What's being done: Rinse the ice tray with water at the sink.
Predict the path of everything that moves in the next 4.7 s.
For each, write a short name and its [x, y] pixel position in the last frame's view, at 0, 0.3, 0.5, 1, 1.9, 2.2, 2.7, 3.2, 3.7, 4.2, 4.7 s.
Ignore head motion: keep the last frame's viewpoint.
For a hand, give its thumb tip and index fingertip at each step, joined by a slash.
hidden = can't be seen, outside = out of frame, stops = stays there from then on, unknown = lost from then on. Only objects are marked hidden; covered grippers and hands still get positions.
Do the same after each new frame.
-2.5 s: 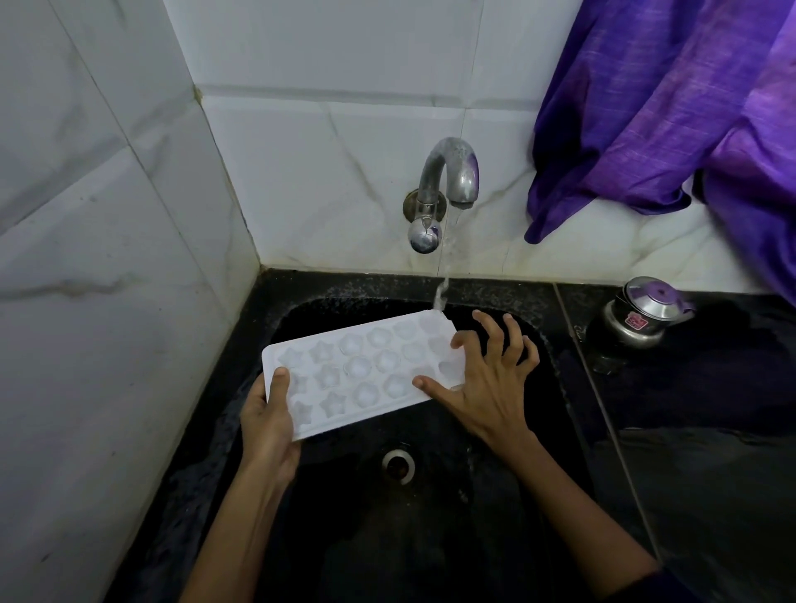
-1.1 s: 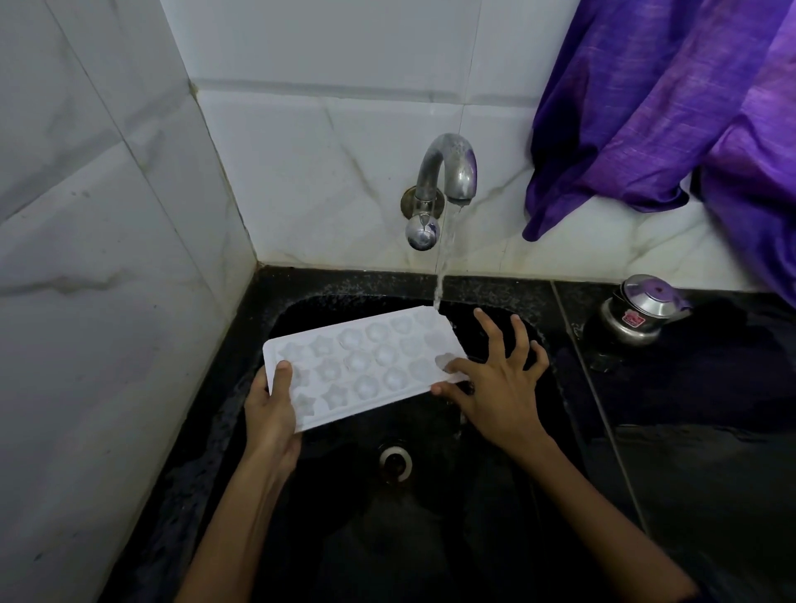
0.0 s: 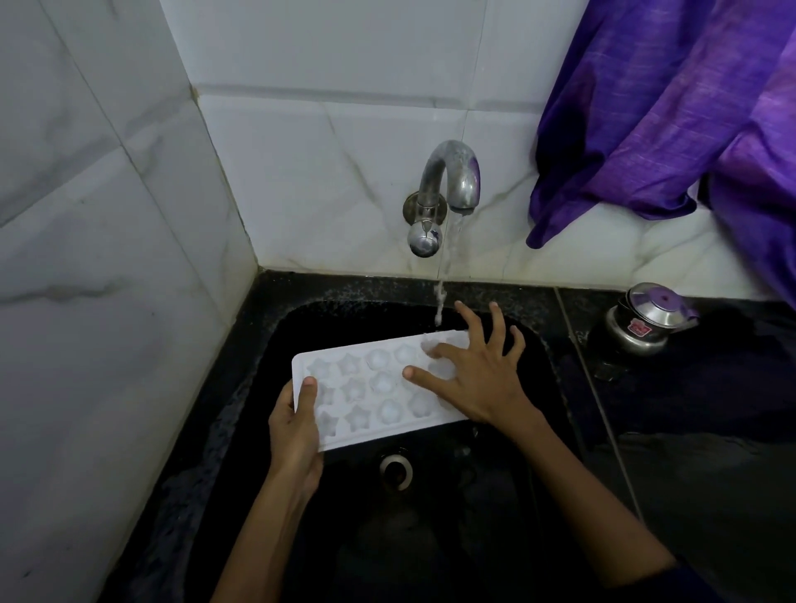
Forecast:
white ice tray: [388, 388] [385, 385] [386, 388] [388, 390] [384, 383] [384, 381] [381, 377] [381, 360] [379, 359] [380, 365] [404, 365]
left hand: [311, 376]/[320, 366] [307, 373]/[316, 364] [310, 380]/[319, 371] [311, 383]/[317, 374] [309, 373]/[314, 364] [310, 374]/[315, 364] [307, 371]/[314, 362] [303, 358]/[310, 350] [304, 354]/[310, 348] [306, 360]/[312, 352] [327, 352]/[335, 345]
right hand: [406, 373]/[421, 348] [398, 371]/[416, 345] [398, 375]/[423, 348] [393, 379]/[416, 346] [405, 429]/[423, 361] [401, 421]/[427, 366] [403, 419]/[425, 352] [402, 394]/[440, 349] [404, 386]/[433, 365] [404, 392]/[433, 372] [421, 403]/[456, 387]

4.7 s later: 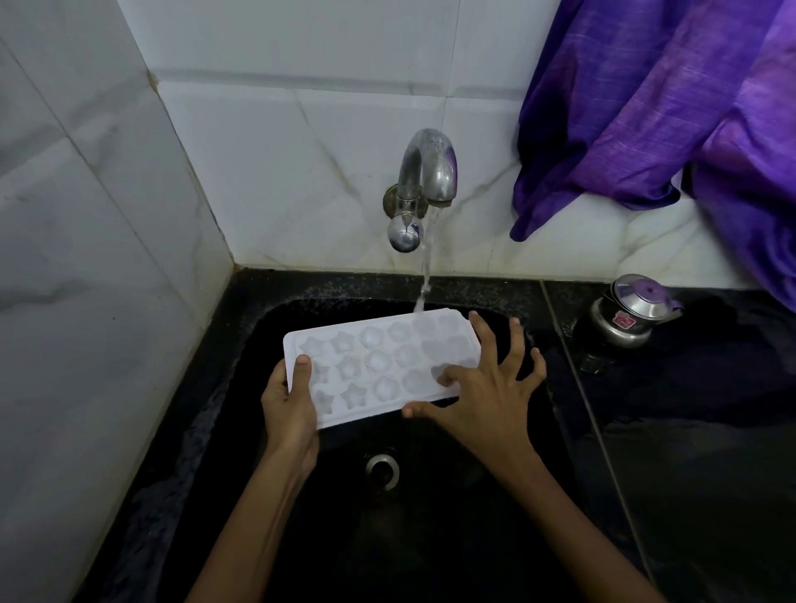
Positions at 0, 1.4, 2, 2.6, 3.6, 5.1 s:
white ice tray: [386, 366] [404, 371] [394, 360] [397, 355] [381, 347] [424, 358]
left hand: [304, 354]/[313, 347] [318, 358]/[326, 352] [315, 347]/[323, 341] [319, 341]/[327, 335] [308, 342]/[314, 335] [340, 345]/[350, 339]
right hand: [402, 406]/[439, 387] [369, 383]/[399, 338] [380, 412]/[402, 360] [381, 396]/[408, 355] [386, 379]/[407, 364] [391, 362]/[409, 333]

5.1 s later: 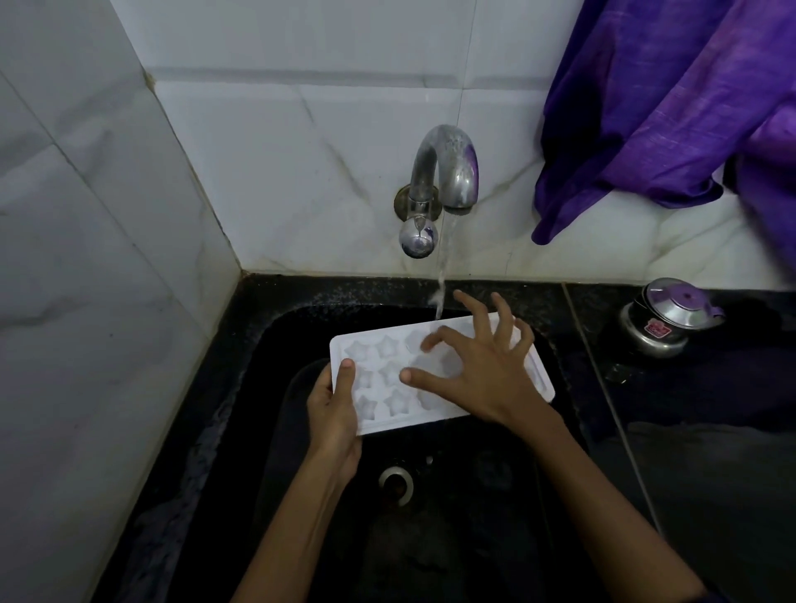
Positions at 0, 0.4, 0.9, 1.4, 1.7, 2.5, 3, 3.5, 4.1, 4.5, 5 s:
white ice tray: [439, 373] [441, 381] [444, 382] [438, 383] [437, 380] [430, 359] [438, 364] [439, 352] [440, 364] [456, 376] [476, 384]
left hand: [349, 359]/[360, 352] [353, 362]/[365, 357] [358, 362]/[369, 358] [350, 365]/[360, 360] [352, 361]/[362, 357] [350, 347]/[357, 343] [356, 352]/[363, 348] [358, 340]/[365, 336] [357, 353]/[365, 350] [369, 359]/[381, 358] [388, 362]/[399, 361]
right hand: [404, 381]/[423, 346] [389, 375]/[417, 361] [387, 381]/[419, 364] [399, 382]/[422, 351] [393, 433]/[413, 372] [396, 409]/[409, 349] [403, 414]/[423, 360] [413, 389]/[430, 377] [412, 413]/[441, 395] [430, 427]/[452, 408] [400, 381]/[417, 352]

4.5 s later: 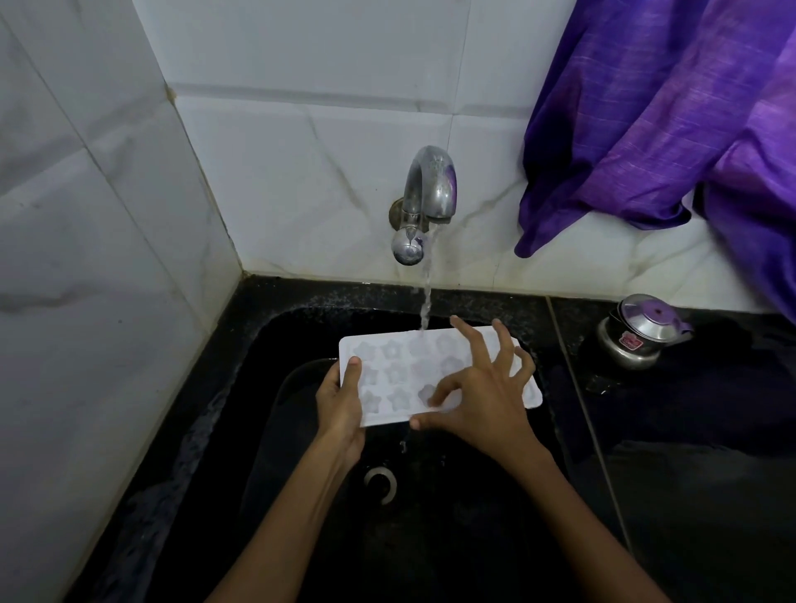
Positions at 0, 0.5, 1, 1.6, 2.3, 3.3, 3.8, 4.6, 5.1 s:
white ice tray: [438, 375] [457, 385] [445, 385] [449, 382] [445, 378] [435, 364] [451, 374] [465, 386] [461, 381]
left hand: [357, 357]/[369, 356] [375, 360]/[386, 361] [363, 364]/[377, 364] [367, 361]/[378, 360] [364, 359]/[379, 360] [352, 352]/[372, 351] [362, 359]/[383, 359] [373, 363]/[399, 365] [370, 360]/[390, 361]
right hand: [411, 421]/[433, 405] [384, 376]/[403, 353] [366, 371]/[392, 370] [378, 445]/[394, 377] [376, 425]/[401, 386] [392, 407]/[401, 391] [387, 401]/[411, 384] [363, 378]/[379, 363] [382, 398]/[378, 360]

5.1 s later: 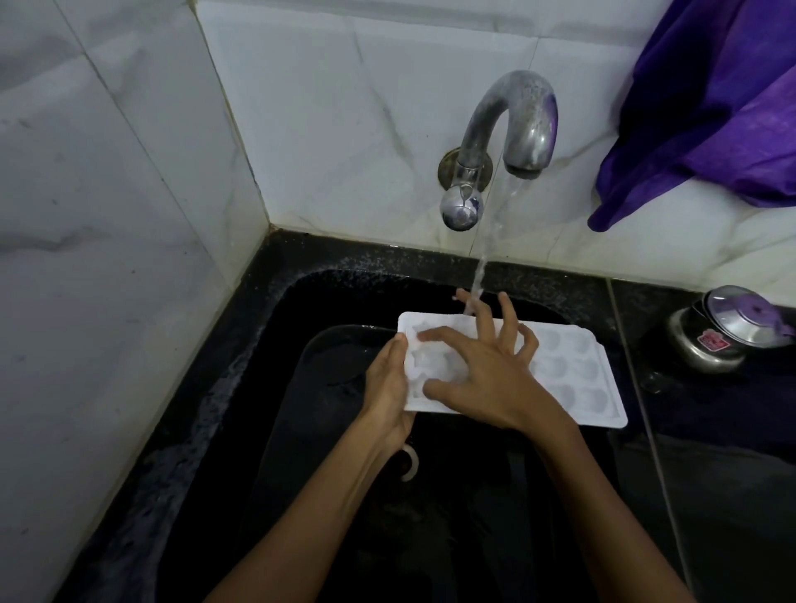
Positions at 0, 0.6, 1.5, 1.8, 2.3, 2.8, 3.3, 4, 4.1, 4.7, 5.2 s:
white ice tray: [507, 369] [505, 374] [495, 360] [487, 355] [474, 360] [436, 369] [409, 367] [402, 366] [405, 365] [417, 363] [416, 363]
left hand: [405, 337]/[427, 338] [406, 336]/[429, 341] [397, 329]/[413, 329] [389, 328]/[407, 328] [373, 337]/[393, 341] [326, 340]/[353, 340] [298, 333]/[328, 334] [300, 330]/[328, 333] [301, 329]/[331, 332] [320, 329]/[347, 332] [319, 330]/[345, 331]
right hand: [420, 385]/[415, 338] [402, 425]/[417, 361] [403, 397]/[414, 389] [399, 395]/[411, 386] [386, 421]/[398, 406] [496, 351]/[479, 353] [508, 248]/[495, 247] [447, 185]/[446, 190] [450, 189]/[446, 188] [461, 184]/[445, 192] [460, 187]/[441, 190]

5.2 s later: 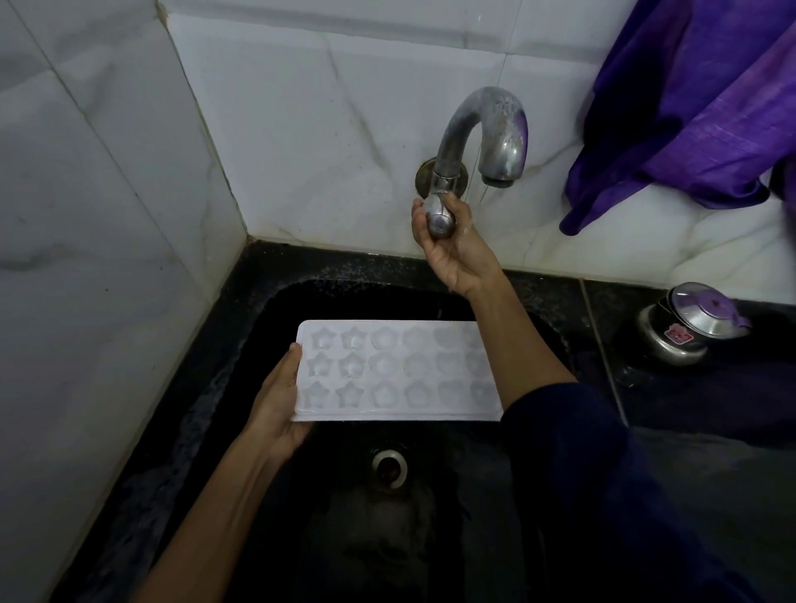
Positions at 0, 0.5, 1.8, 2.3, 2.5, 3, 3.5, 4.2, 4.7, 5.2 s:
white ice tray: [402, 369] [397, 370] [404, 431] [396, 506] [395, 525] [381, 548] [396, 531] [388, 572] [400, 546] [407, 559]
left hand: [303, 341]/[330, 341] [293, 344]/[322, 344] [295, 402]/[327, 406] [317, 492]/[340, 487] [315, 529]/[339, 517] [289, 567]/[311, 532] [285, 529]/[301, 499] [258, 557]/[265, 600] [229, 535]/[238, 571] [231, 546]/[234, 550]
right hand: [438, 196]/[419, 199] [456, 197]/[416, 212] [508, 450]/[498, 421] [492, 536]/[479, 502] [490, 552]/[482, 516] [482, 585]/[478, 545] [494, 566]/[502, 564] [530, 576]/outside [570, 556]/[578, 587] [587, 586]/outside

